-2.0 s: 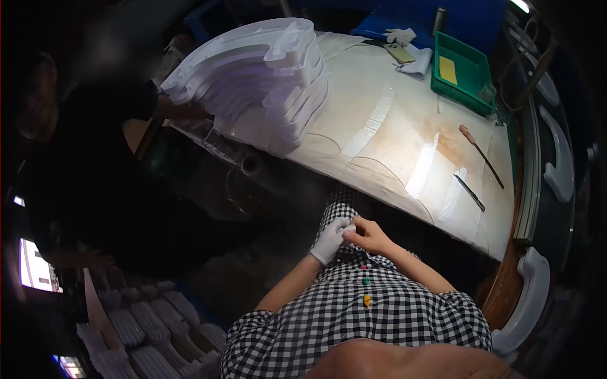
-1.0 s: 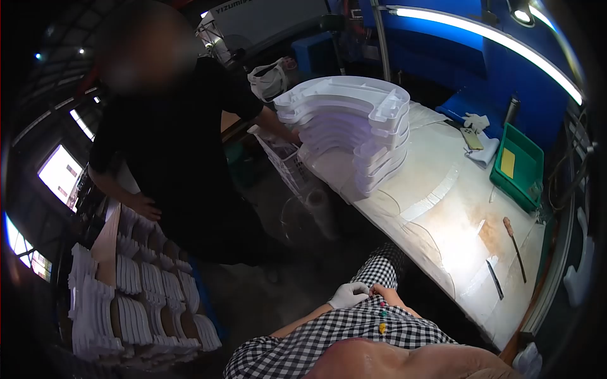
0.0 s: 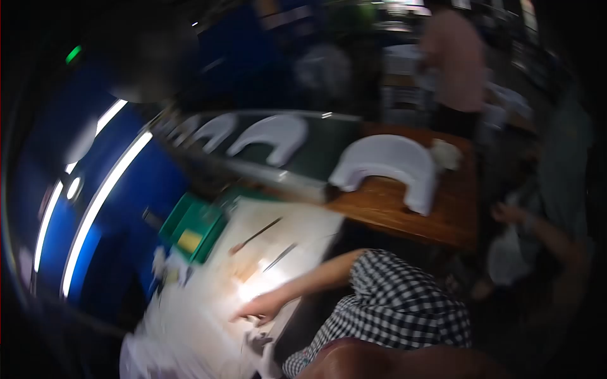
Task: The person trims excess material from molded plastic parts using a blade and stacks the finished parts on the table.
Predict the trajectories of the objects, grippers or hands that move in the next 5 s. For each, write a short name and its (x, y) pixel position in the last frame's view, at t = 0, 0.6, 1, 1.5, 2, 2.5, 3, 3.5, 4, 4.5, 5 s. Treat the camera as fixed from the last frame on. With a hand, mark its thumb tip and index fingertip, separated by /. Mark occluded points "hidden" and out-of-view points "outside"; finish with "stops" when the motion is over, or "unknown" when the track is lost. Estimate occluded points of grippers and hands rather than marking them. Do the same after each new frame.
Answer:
left hand: (272, 342)/(249, 329) (189, 319)/(187, 303) outside outside outside outside outside outside outside outside outside
right hand: (259, 326)/(233, 320) (348, 118)/(347, 105) (256, 318)/(246, 313) (267, 334)/(259, 333) (270, 336)/(260, 335) (270, 336)/(262, 336) (273, 336)/(264, 337) (247, 329)/(234, 325) (211, 308)/(210, 299) (237, 327)/(228, 319) (230, 229)/(220, 207)

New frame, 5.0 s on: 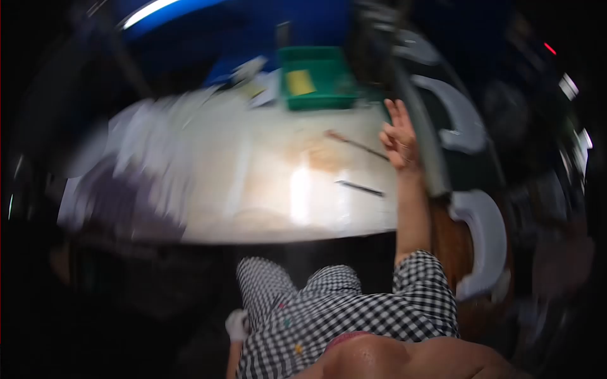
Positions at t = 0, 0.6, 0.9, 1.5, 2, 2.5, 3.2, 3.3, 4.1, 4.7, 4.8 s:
left hand: (245, 314)/(247, 319) (243, 307)/(240, 301) (249, 305)/(252, 302) (257, 301)/(261, 301) (252, 302)/(256, 298) (251, 301)/(256, 296) (193, 287)/(195, 296) (225, 292)/(226, 304) (244, 295)/(246, 304) (96, 243)/(45, 250) (81, 199)/(40, 197)
right hand: (388, 130)/(396, 101) (490, 124)/(488, 118) (305, 204)/(300, 194) (299, 217)/(288, 207) (270, 193)/(272, 174) (269, 196)/(271, 178) (285, 182)/(291, 203) (274, 209)/(282, 230) (263, 226)/(277, 242) (270, 232)/(265, 203) (273, 223)/(268, 194)

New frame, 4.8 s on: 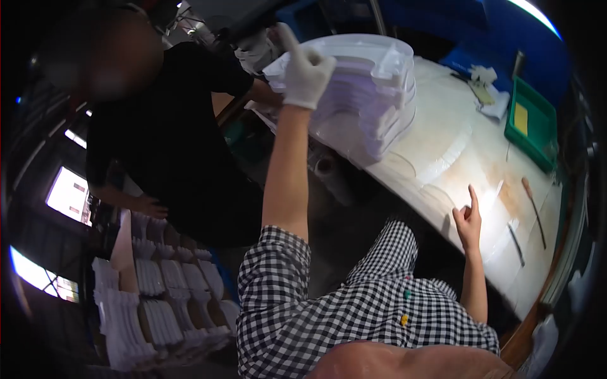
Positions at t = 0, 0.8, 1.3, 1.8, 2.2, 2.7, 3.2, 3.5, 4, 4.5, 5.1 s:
left hand: (335, 62)/(283, 31) (412, 188)/(408, 160) (382, 172)/(379, 166) (412, 199)/(416, 177) (424, 196)/(437, 155) (411, 258)/(413, 255) (419, 252)/(427, 240) (285, 136)/(321, 95) (451, 184)/(451, 179) (435, 209)/(438, 203) (453, 202)/(444, 134)
right hand: (456, 211)/(470, 186) (429, 195)/(441, 157) (388, 192)/(368, 154) (423, 217)/(426, 177) (550, 162)/(550, 153) (418, 224)/(411, 216) (415, 245)/(410, 231) (558, 138)/(568, 121) (576, 250)/(581, 258) unknown

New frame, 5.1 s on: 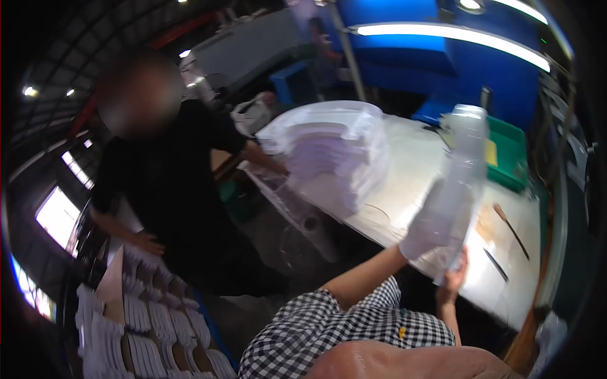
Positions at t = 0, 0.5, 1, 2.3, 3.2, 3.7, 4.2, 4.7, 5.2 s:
white U-shaped plastic tray: (462, 185) (458, 223) (437, 208) (441, 203) (451, 203) (444, 209) stops
thin metal trimming blade: (496, 264) (496, 264) (513, 250) (522, 261) (501, 293) (467, 290) (464, 293) (465, 293) (478, 292)
left hand: (454, 234)/(440, 186) (454, 221)/(455, 218) (452, 216)/(452, 215) (455, 222)/(453, 221) (459, 223)/(465, 219) (441, 244)/(455, 235) (442, 248)/(455, 240) stops
right hand: (447, 270)/(465, 248) (496, 249)/(501, 244) (509, 248)/(510, 251) (513, 246)/(512, 239) (507, 275)/(504, 282) (467, 289)/(472, 279) (459, 291)/(467, 277) (459, 290)/(467, 278) (477, 290)/(482, 281)

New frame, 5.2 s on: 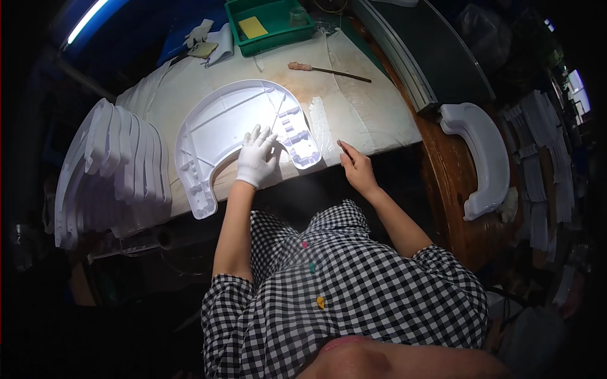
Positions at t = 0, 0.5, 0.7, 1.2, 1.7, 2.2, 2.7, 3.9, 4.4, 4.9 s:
white U-shaped plastic tray: (237, 117) (215, 123) stops
thin metal trimming blade: (347, 154) (329, 151) (315, 134) (313, 123) (316, 131) (311, 128) (321, 129) (293, 111) stops
left hand: (272, 154)/(275, 135) (277, 198)/(276, 177) (266, 177)/(259, 155) (153, 205)/(186, 215) (296, 246)/(292, 262) (309, 241)/(309, 253) (294, 238)/(298, 249) (221, 132)/(207, 104) (192, 141)/(182, 126) (227, 263)/(211, 246)
right hand: (344, 153)/(342, 140) (328, 152)/(326, 147) (312, 138)/(309, 134) (304, 127)/(302, 124) (310, 135)/(307, 133) (309, 138)/(307, 135) (309, 141)/(304, 131) (207, 15)/outside (497, 32)/(494, 27) (213, 225)/(203, 224)

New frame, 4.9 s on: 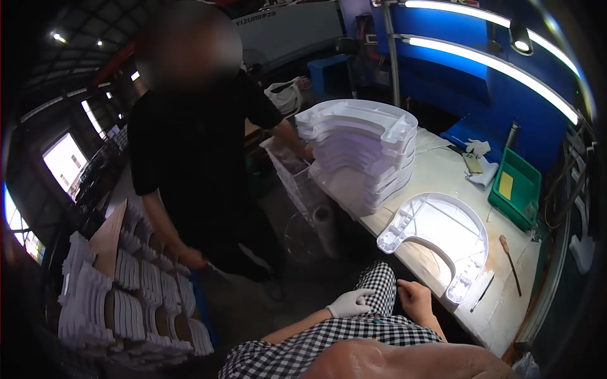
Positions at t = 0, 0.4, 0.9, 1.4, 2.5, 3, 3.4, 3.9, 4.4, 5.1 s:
left hand: (369, 308)/(374, 290) (375, 319)/(380, 302) (401, 291)/(412, 272) (395, 158)/(416, 150) (469, 231)/(475, 194) (429, 180)/(424, 166) (408, 298)/(405, 295) (406, 287)/(406, 287) (416, 218)/(442, 227) (343, 237)/(356, 231)
right hand: (403, 290)/(402, 283) (395, 303)/(394, 296) (445, 252)/(452, 224) (564, 181)/(580, 167) unknown

